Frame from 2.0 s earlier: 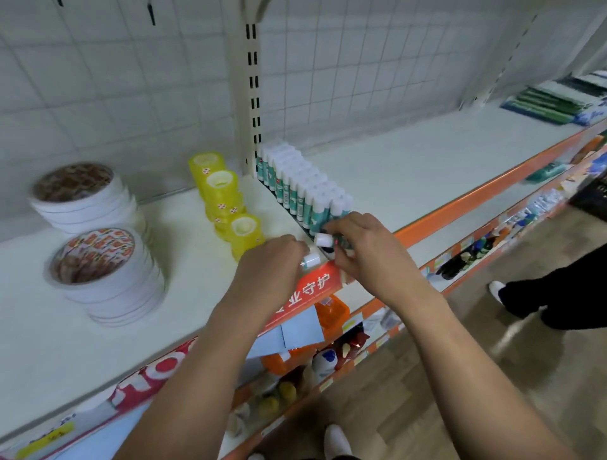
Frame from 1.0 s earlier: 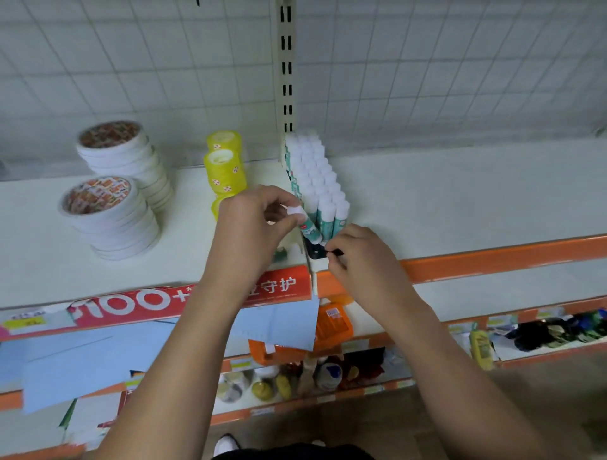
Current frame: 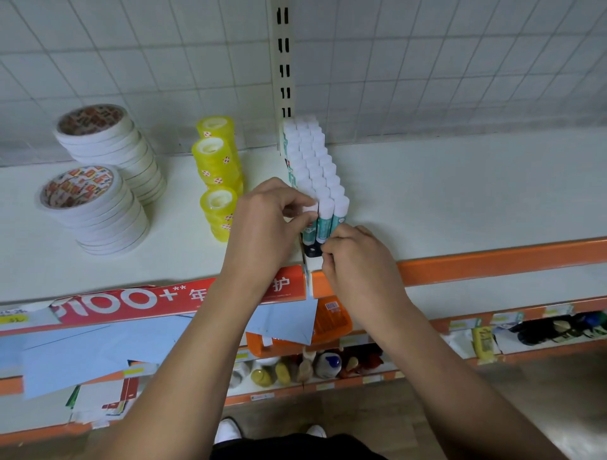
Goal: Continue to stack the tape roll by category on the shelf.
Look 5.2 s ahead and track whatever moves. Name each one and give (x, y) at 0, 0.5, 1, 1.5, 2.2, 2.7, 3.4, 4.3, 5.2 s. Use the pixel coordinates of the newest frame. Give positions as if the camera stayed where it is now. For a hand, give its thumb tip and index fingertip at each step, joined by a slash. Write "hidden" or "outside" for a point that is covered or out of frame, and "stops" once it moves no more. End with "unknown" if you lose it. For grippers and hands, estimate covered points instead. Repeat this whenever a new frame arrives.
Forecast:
white and green glue stick: (282, 251) (286, 250) (328, 236) (343, 235) (340, 222) (342, 229) stops
left hand: (314, 213)/(311, 199) (279, 251)/(284, 241) (323, 251)/(322, 232) (304, 252)/(312, 248) (313, 251)/(310, 243) (15, 277)/(16, 257) outside outside outside
right hand: (328, 248)/(320, 243) (324, 249)/(322, 242) (336, 231)/(344, 226) (350, 230)/(351, 222) (338, 218)/(345, 205) (38, 261)/(34, 225) outside outside outside

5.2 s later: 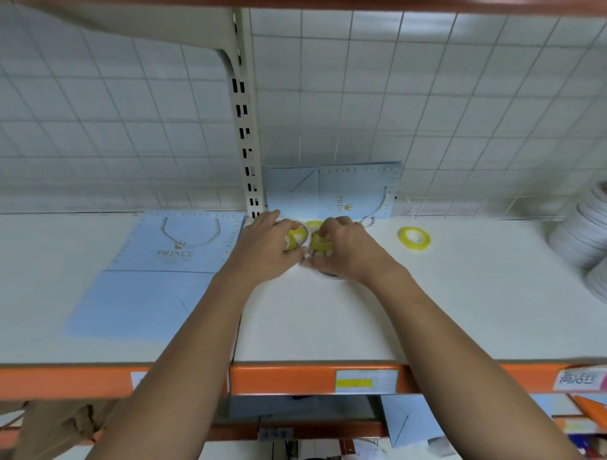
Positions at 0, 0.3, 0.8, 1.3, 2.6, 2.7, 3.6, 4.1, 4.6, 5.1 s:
white tape roll: (288, 236) (291, 235) (330, 246) (466, 275) outside outside outside outside outside outside
white tape roll: (324, 243) (327, 242) (371, 252) (526, 291) outside outside outside outside outside hidden
left hand: (304, 249)/(297, 226) (310, 250)/(297, 225) (346, 264)/(334, 230) (492, 298)/(483, 261) outside outside outside outside outside (544, 291)/(519, 277)
right hand: (301, 261)/(324, 239) (303, 255)/(318, 231) (348, 270)/(362, 235) (515, 307)/(513, 276) outside outside outside outside outside (568, 288)/(556, 276)

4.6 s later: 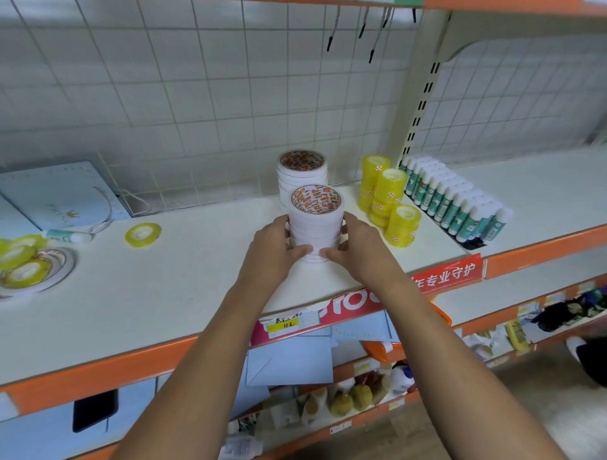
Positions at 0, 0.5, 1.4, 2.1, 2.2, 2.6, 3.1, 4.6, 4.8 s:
yellow tape roll: (5, 276) (5, 276) hidden (12, 267) (18, 267) (144, 284) (344, 301) (404, 199) (408, 202)
yellow tape roll: (15, 257) (15, 257) (27, 257) (29, 258) (37, 262) (176, 281) (386, 305) (398, 215) (399, 214)
left hand: (310, 248)/(294, 222) (212, 266)/(205, 256) outside outside outside (109, 294)/(122, 263) (352, 310)/(360, 284) (419, 203)/(402, 177) (426, 210)/(402, 186)
right hand: (322, 254)/(336, 226) (216, 259)/(225, 249) outside outside outside (131, 294)/(140, 263) (374, 317)/(373, 286) (416, 223)/(414, 198) (420, 224)/(419, 212)

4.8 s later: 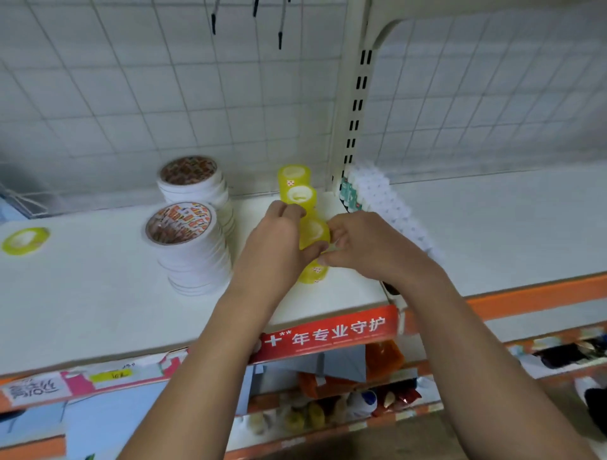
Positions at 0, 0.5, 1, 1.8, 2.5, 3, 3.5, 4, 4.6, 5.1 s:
white tape roll: outside outside outside outside outside outside outside outside outside (125, 232)
white tape roll: outside outside outside outside outside outside outside outside outside (52, 244)
left hand: (325, 245)/(304, 210) (311, 248)/(292, 246) (314, 250)/(293, 247) (263, 281)/(248, 274) outside outside outside outside outside (26, 272)/(51, 222)
right hand: (318, 260)/(326, 244) (318, 258)/(325, 245) (317, 266)/(325, 253) (267, 296)/(264, 289) outside outside outside outside outside (34, 263)/(89, 211)

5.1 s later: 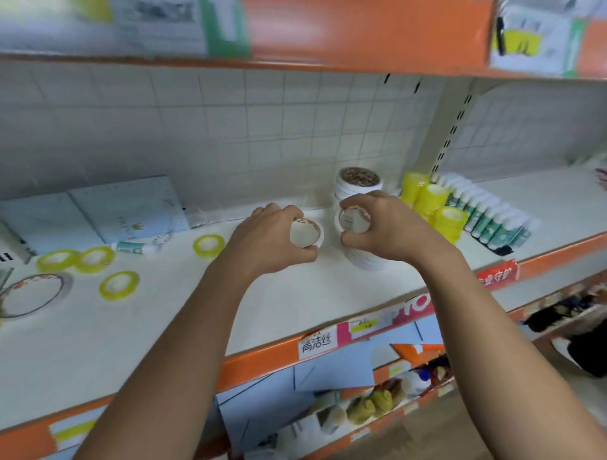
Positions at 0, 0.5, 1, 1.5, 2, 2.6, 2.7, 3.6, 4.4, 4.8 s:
white tape roll: (357, 220) (375, 209) (377, 216) (378, 213) (374, 214) hidden hidden hidden hidden hidden
white tape roll: (303, 233) (337, 209) (374, 208) (377, 207) (372, 207) (369, 186) (371, 188) (382, 205) stops
yellow tape roll: (119, 285) (119, 285) (119, 285) (119, 285) (119, 285) (119, 285) (119, 285) (124, 286) (172, 289) (343, 297)
yellow tape roll: (209, 246) (209, 246) (209, 246) (209, 246) (209, 246) (209, 246) (209, 246) (202, 250) (221, 260) (373, 293)
left hand: (316, 250)/(304, 216) (365, 223)/(341, 199) (405, 226)/(380, 188) (403, 229)/(386, 215) (393, 231)/(373, 220) (348, 236)/(320, 221) (321, 243)/(298, 233) (135, 294)/(129, 267) (179, 292)/(184, 266) (357, 304)/(354, 276)
right hand: (340, 239)/(340, 205) (369, 226)/(372, 191) (401, 235)/(394, 208) (400, 235)/(399, 221) (395, 234)/(396, 223) (367, 201)/(367, 185) (329, 210)/(328, 200) (185, 259)/(180, 258) (201, 276)/(209, 242) (368, 313)/(372, 275)

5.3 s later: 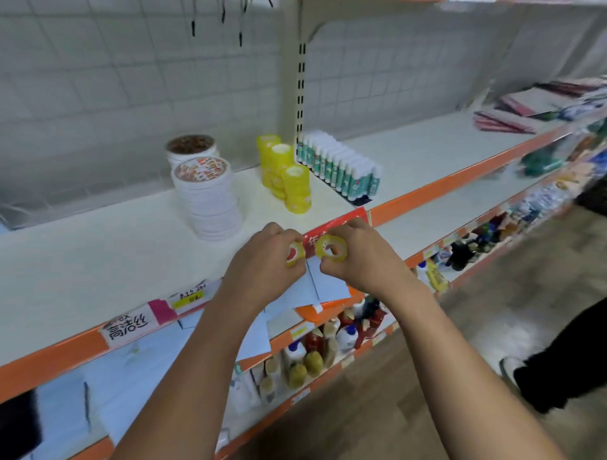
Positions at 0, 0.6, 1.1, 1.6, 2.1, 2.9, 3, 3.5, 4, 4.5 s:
yellow tape roll: (294, 252) (282, 182) (276, 160) (298, 160) (296, 162) (299, 138) (290, 142) hidden hidden hidden
yellow tape roll: (331, 248) (315, 171) (296, 166) (300, 171) (296, 172) (299, 150) hidden hidden hidden hidden
left hand: (304, 259)/(304, 236) (291, 185)/(282, 173) (281, 163)/(271, 153) (303, 164)/(287, 146) (300, 175)/(281, 177) (290, 169)/(274, 164) (271, 167)/(259, 166) outside outside outside
right hand: (323, 261)/(327, 236) (304, 182)/(309, 161) (291, 173)/(301, 167) (305, 180)/(309, 167) (305, 178)/(315, 175) (291, 147)/(285, 138) (271, 146)/(264, 141) outside outside outside

